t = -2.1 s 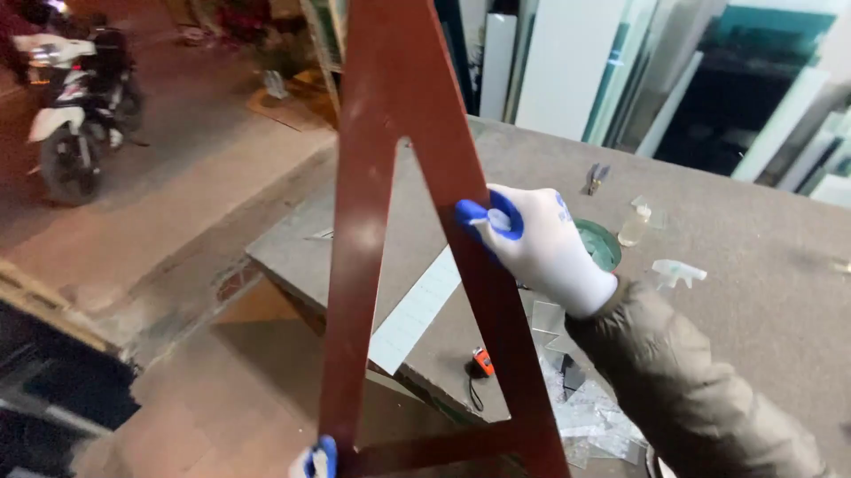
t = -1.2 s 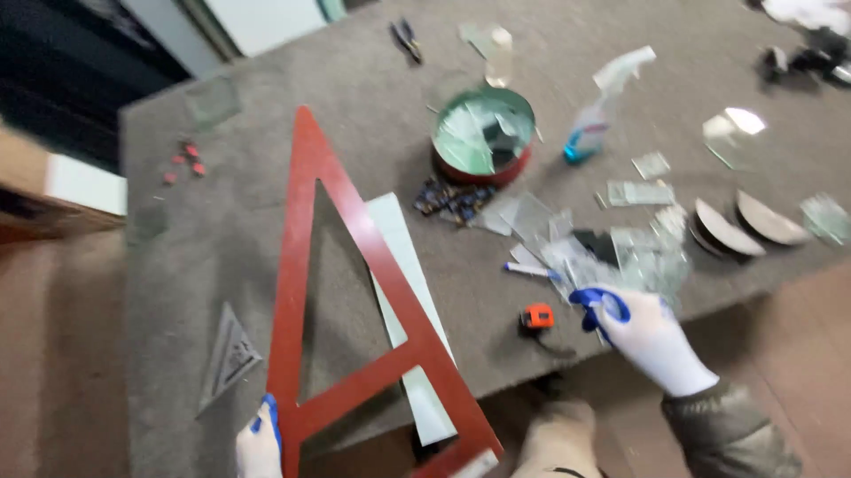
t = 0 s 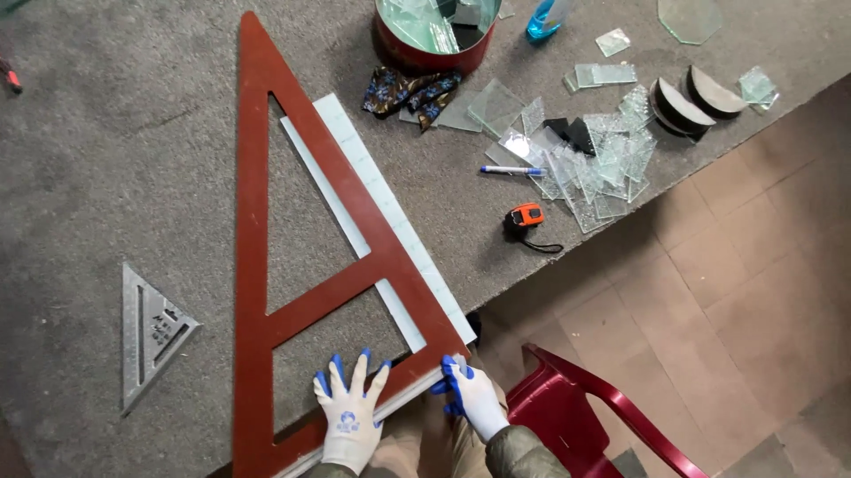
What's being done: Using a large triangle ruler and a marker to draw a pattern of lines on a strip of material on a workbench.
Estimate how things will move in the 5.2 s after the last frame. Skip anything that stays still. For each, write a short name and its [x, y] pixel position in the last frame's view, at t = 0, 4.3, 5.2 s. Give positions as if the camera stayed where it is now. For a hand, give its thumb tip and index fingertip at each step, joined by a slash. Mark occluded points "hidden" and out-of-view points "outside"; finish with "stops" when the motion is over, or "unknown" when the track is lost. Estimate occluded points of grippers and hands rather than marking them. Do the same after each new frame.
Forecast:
pen-style glass cutter: [459, 365] [504, 261] [345, 69]
left hand: [379, 422]/[386, 365] [399, 232]/[374, 195] [403, 236]/[375, 195]
right hand: [446, 355]/[438, 369] [491, 227]/[476, 258] [339, 71]/[334, 62]

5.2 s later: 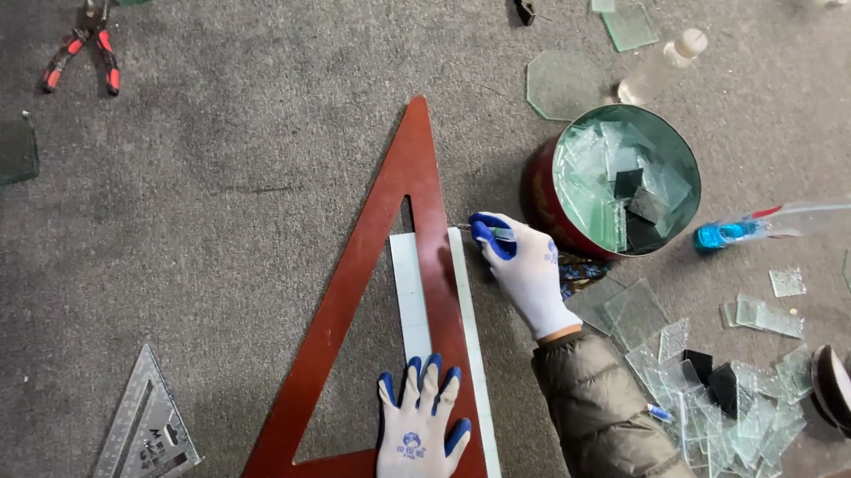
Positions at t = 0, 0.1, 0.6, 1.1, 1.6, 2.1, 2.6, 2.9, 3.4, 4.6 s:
large red triangle ruler: [356, 463] [356, 463] [355, 454] [357, 458] [359, 474] outside outside outside outside [358, 460]
pen-style glass cutter: [489, 232] [484, 233] [477, 242] [473, 305] [492, 465] outside outside outside outside outside
left hand: [469, 426]/[457, 370] [469, 426]/[457, 370] [468, 427]/[457, 369] [468, 427]/[457, 370] [463, 428]/[454, 372] [461, 428]/[453, 374] [461, 430]/[454, 375] [461, 429]/[454, 375] [458, 427]/[451, 373] outside/[329, 453]
right hand: [482, 234]/[478, 217] [475, 233]/[473, 219] [465, 245]/[464, 225] [470, 315]/[465, 285] [488, 466]/[486, 437] outside outside outside outside outside

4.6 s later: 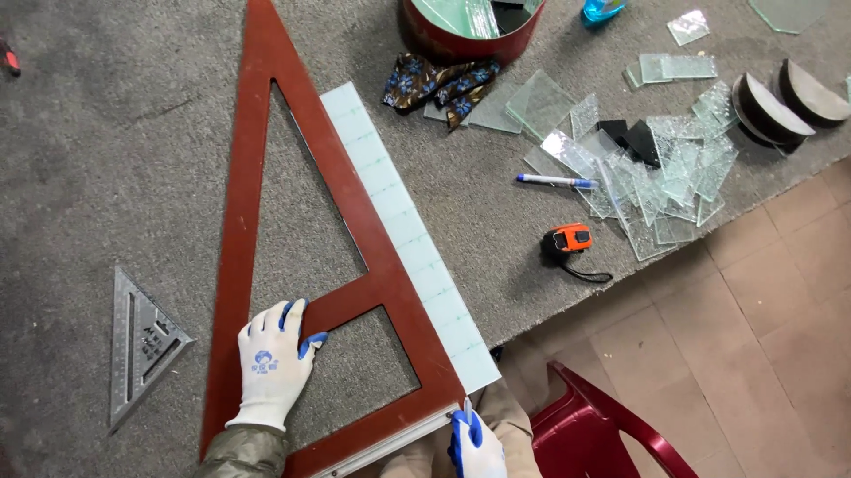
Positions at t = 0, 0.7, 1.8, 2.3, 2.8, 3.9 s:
right hand: [470, 427]/[465, 436] [460, 412]/[448, 417] unknown

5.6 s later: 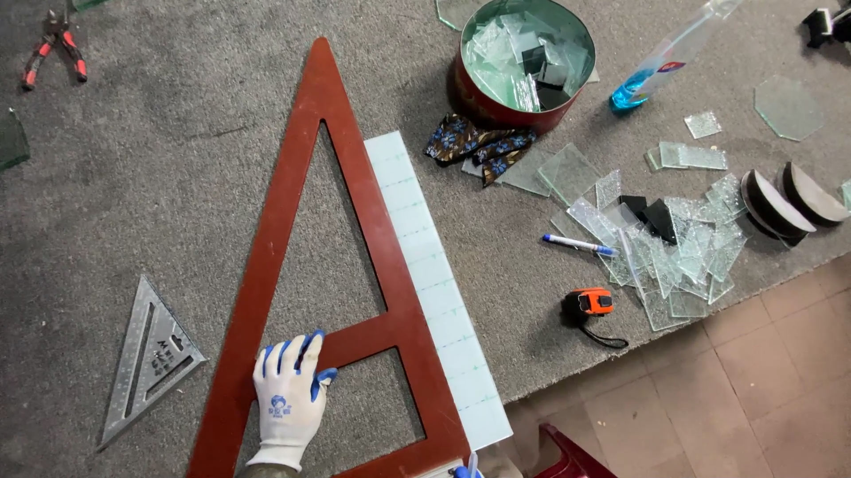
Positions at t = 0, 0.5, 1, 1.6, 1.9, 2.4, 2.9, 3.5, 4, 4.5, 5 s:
large red triangle ruler: [343, 345] [318, 359] [322, 352] [324, 348] [323, 348] [323, 347] [323, 349] [323, 349] [328, 348] [328, 352] [330, 354]
pen-style glass cutter: hidden hidden [532, 376] [389, 123] [382, 126] [381, 140] [401, 216] [429, 289] [453, 365] [475, 437] outside
left hand: [328, 371]/[319, 335] [394, 324]/[384, 285] [407, 288]/[392, 249] [412, 291]/[394, 249] [412, 290]/[394, 248] [412, 291]/[394, 247] [412, 293]/[396, 255] stops

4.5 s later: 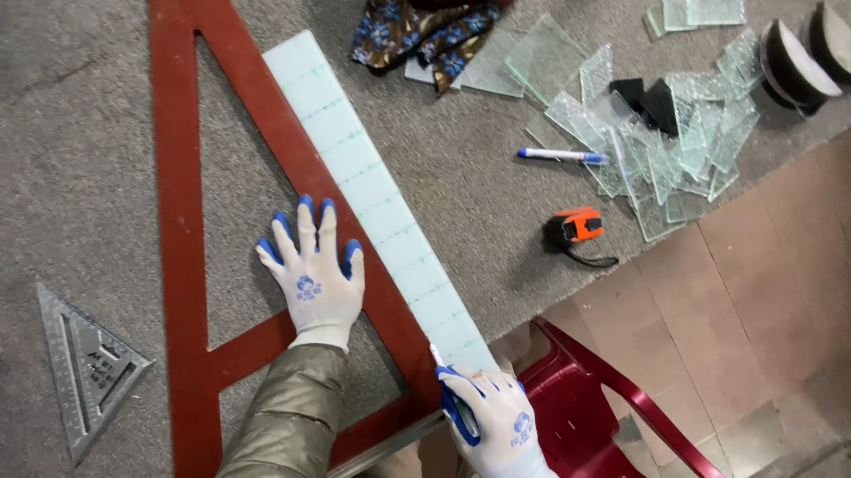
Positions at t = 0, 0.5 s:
pen-style glass cutter: [455, 392] [478, 434]
right hand: [450, 413]/[442, 375] [468, 448]/[462, 409]

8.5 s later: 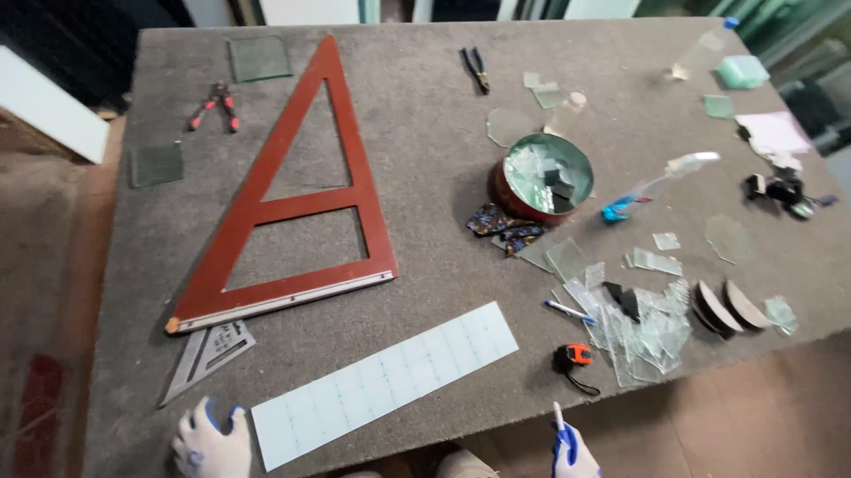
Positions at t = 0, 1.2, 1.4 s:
pen-style glass cutter: [561, 425] outside outside
small metal speed square: [206, 355] [315, 384] [375, 380]
left hand: [233, 409]/[206, 401] [294, 424]/[306, 412] [333, 429]/[350, 409]
right hand: [569, 432]/[560, 423] outside/[492, 471] outside

